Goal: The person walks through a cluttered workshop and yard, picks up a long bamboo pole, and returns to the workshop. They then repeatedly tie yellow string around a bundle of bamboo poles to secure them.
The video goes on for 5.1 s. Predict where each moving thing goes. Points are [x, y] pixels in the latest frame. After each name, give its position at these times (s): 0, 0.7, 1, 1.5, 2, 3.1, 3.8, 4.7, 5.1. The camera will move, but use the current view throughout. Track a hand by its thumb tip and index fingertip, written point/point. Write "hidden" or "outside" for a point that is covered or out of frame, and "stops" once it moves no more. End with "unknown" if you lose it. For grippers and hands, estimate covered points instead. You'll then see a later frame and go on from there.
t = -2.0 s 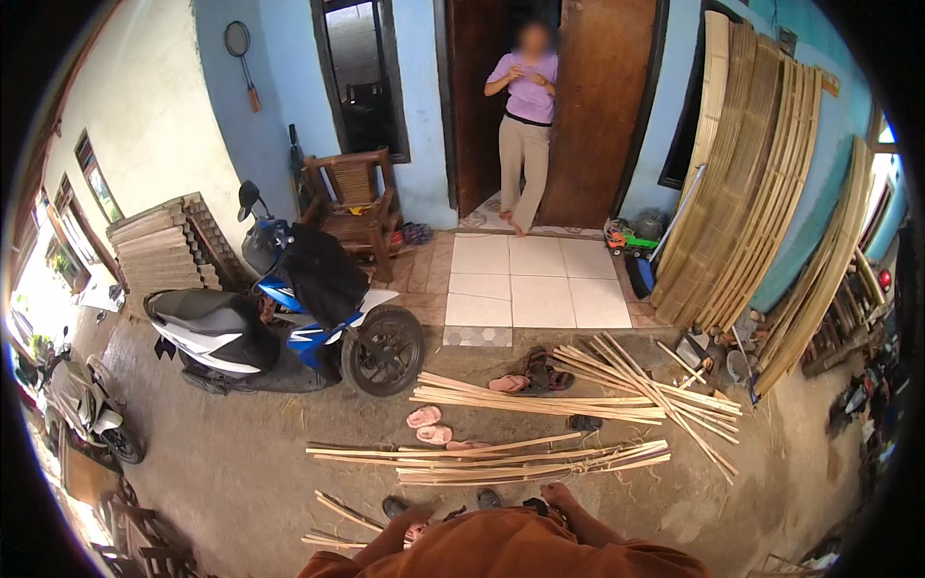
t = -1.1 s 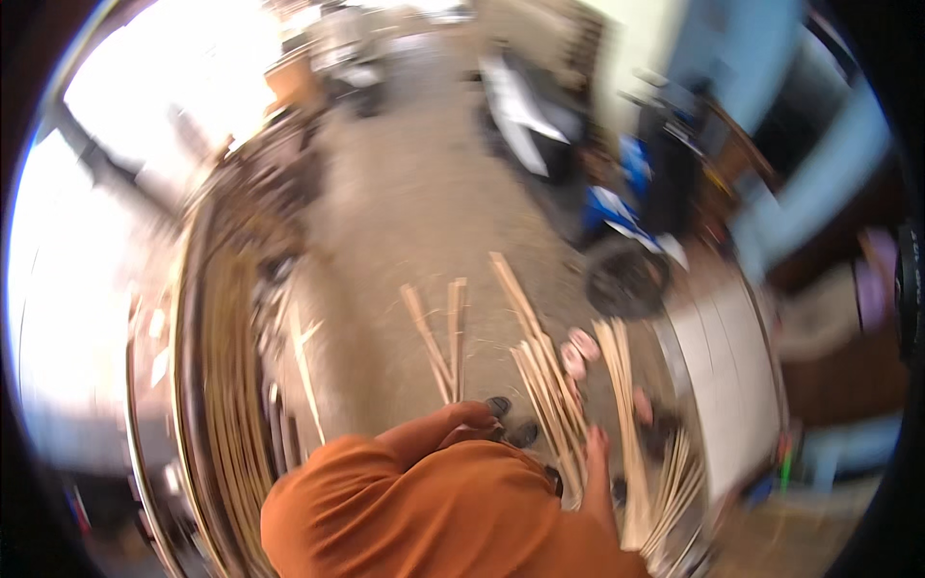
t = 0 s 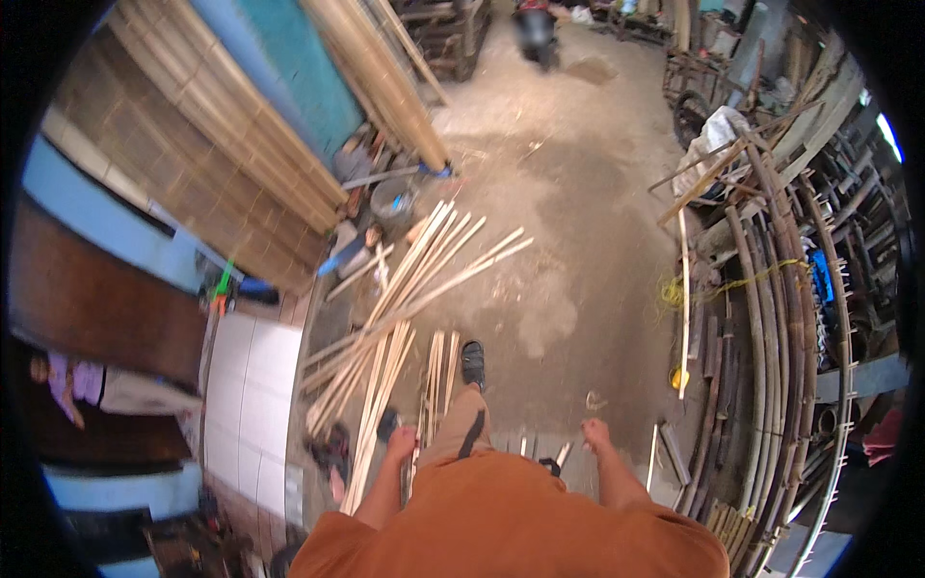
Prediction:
left hand: [414, 428]/[418, 435] [503, 141]/[496, 153] [560, 138]/[551, 150] [580, 86]/[573, 90] [596, 42]/[590, 48] [561, 7]/[561, 9] outside outside outside
right hand: [585, 424]/[585, 427] [611, 250]/[611, 255] [640, 136]/[640, 141] [649, 131]/[649, 134] [640, 80]/[642, 84] [607, 16]/[610, 17] outside outside outside

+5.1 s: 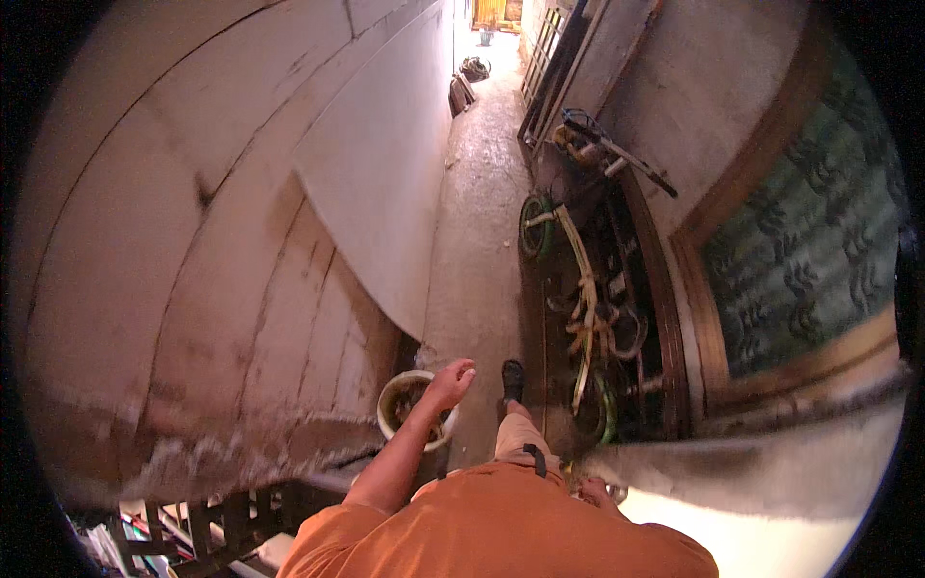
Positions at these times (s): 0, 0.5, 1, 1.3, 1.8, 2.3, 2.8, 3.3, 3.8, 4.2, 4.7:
left hand: [470, 373]/[469, 366] [443, 239]/[443, 251] [460, 111]/[456, 120] [471, 92]/[465, 104] [488, 60]/[486, 65] [499, 27]/[499, 30] [512, 6]/[515, 11] [512, 1]/[512, 6] outside/[522, 1] outside outside/[533, 1]
right hand: [576, 481]/[574, 485] [518, 193]/[518, 199] [540, 163]/[540, 169] [530, 151]/[534, 159] [537, 66]/[535, 67] [530, 80]/[531, 84] [527, 25]/[526, 27] [528, 44]/[529, 47] [521, 2]/[520, 3] [521, 6]/[521, 8] [541, 10]/[541, 11]

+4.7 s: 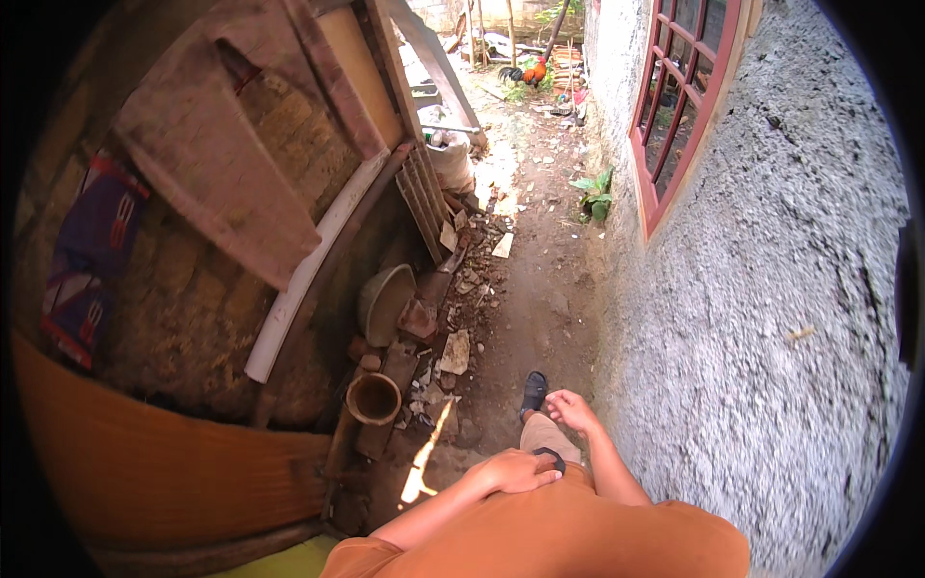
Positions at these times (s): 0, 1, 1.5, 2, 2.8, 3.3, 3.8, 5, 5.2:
left hand: [560, 477]/[555, 462] [549, 136]/[552, 147] [545, 81]/[544, 90] [525, 52]/[525, 58] [470, 33]/[471, 37] [430, 31]/[431, 34] [389, 32]/[390, 34] [297, 53]/[296, 56] [286, 57]/[284, 61]
right hand: [551, 396]/[546, 399] [581, 235]/[578, 241] [576, 144]/[576, 149] [554, 92]/[554, 95] [488, 41]/[488, 43] [472, 59]/[475, 60] [425, 58]/[428, 60] [334, 67]/[335, 69] [319, 62]/[319, 63]

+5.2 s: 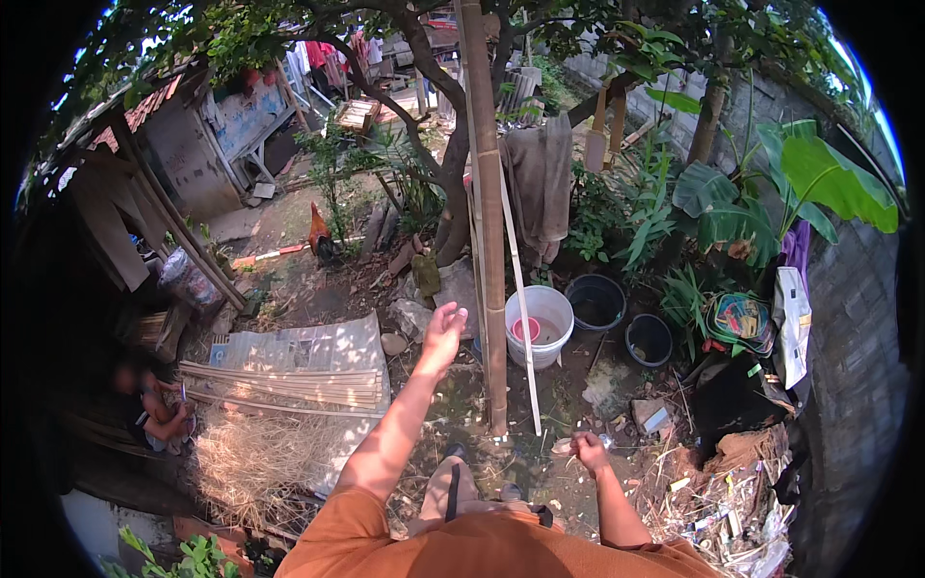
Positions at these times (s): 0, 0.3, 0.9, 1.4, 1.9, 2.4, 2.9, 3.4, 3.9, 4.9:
long split bamboo pole: [476, 217] [476, 217] [464, 106] [470, 48] [685, 147] [652, 516] outside [773, 506] [831, 262] [887, 198]
left hand: [464, 311]/[455, 305] [470, 205]/[461, 204] [466, 176]/[468, 179] [476, 153]/[474, 151] [571, 259]/[556, 235] [609, 489]/[645, 467] outside [614, 522]/[624, 506] [769, 408]/[762, 410] unknown
right hand: [578, 433]/[573, 434] [576, 456]/[574, 460] [530, 349]/[538, 352] [499, 334]/[513, 328] [480, 366]/[518, 356] [503, 385]/[528, 378] [608, 490]/[615, 479] [778, 527]/[767, 505] [816, 392]/[821, 375] [851, 371]/[853, 359]

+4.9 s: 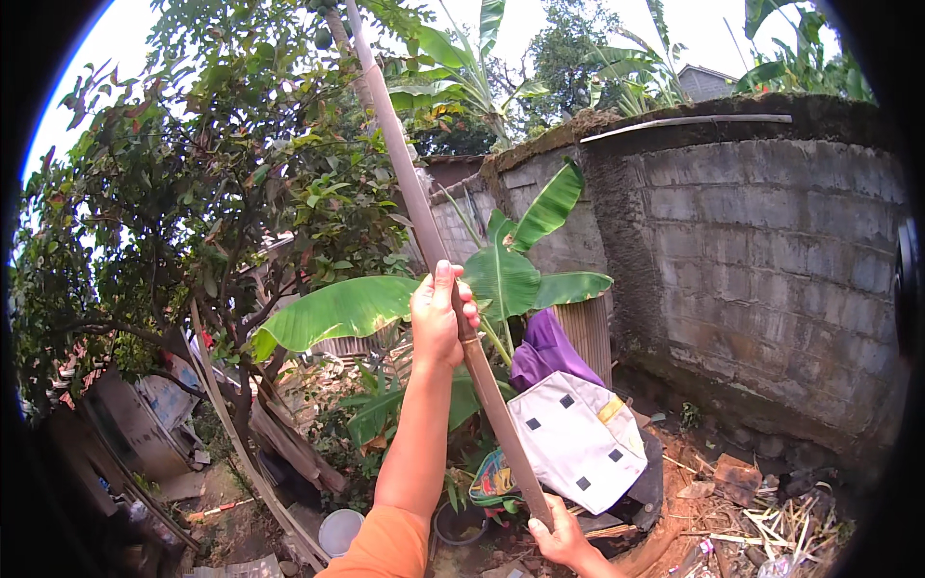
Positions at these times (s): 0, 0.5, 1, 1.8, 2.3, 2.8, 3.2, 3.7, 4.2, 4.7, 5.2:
long split bamboo pole: [426, 231] [428, 172] [385, 128] [379, 135] [381, 137] [382, 142] [382, 141] [443, 152] [355, 298] [313, 359] [311, 394]
left hand: [441, 263]/[459, 273] [378, 314]/[345, 287] [335, 365]/[313, 338] [336, 367]/[319, 340] [341, 367]/[326, 341] unknown
right hand: [533, 518]/[537, 495] [470, 321]/[473, 307] [394, 234]/[402, 229] [391, 233]/[397, 228] [394, 239]/[402, 234] [391, 243]/[398, 237] [393, 242]/[400, 236] [426, 270]/[429, 267] [448, 428]/[453, 417] [459, 505]/[459, 490] [496, 533]/[490, 524]

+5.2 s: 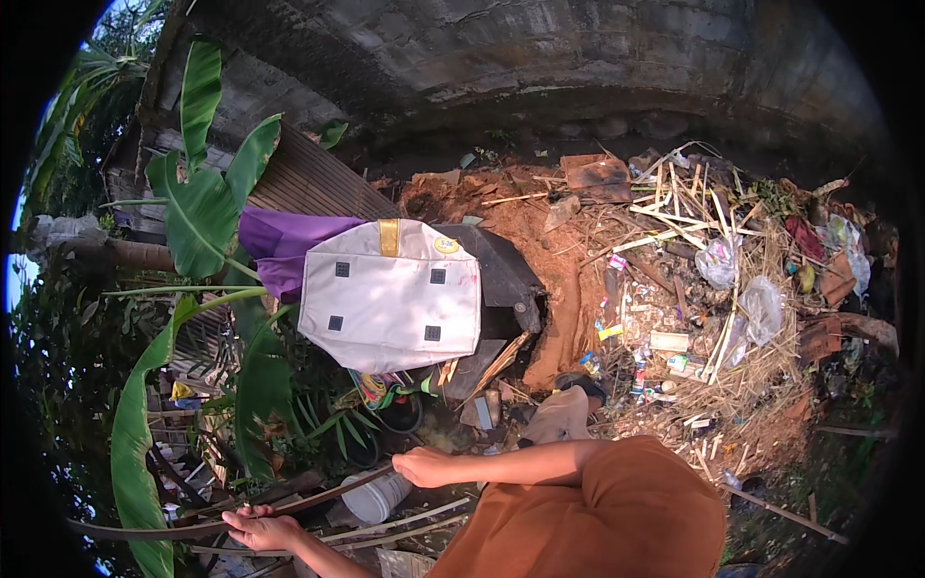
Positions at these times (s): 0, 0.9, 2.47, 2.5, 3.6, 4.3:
long split bamboo pole: [217, 527] [279, 409] [279, 538] [279, 538] hidden hidden
left hand: [222, 513]/[235, 514] [458, 557]/[443, 565] outside outside outside outside/[263, 571]
right hand: [409, 476]/[398, 470] outside [386, 562]/[382, 552] [395, 566]/[391, 557] outside outside/[262, 577]

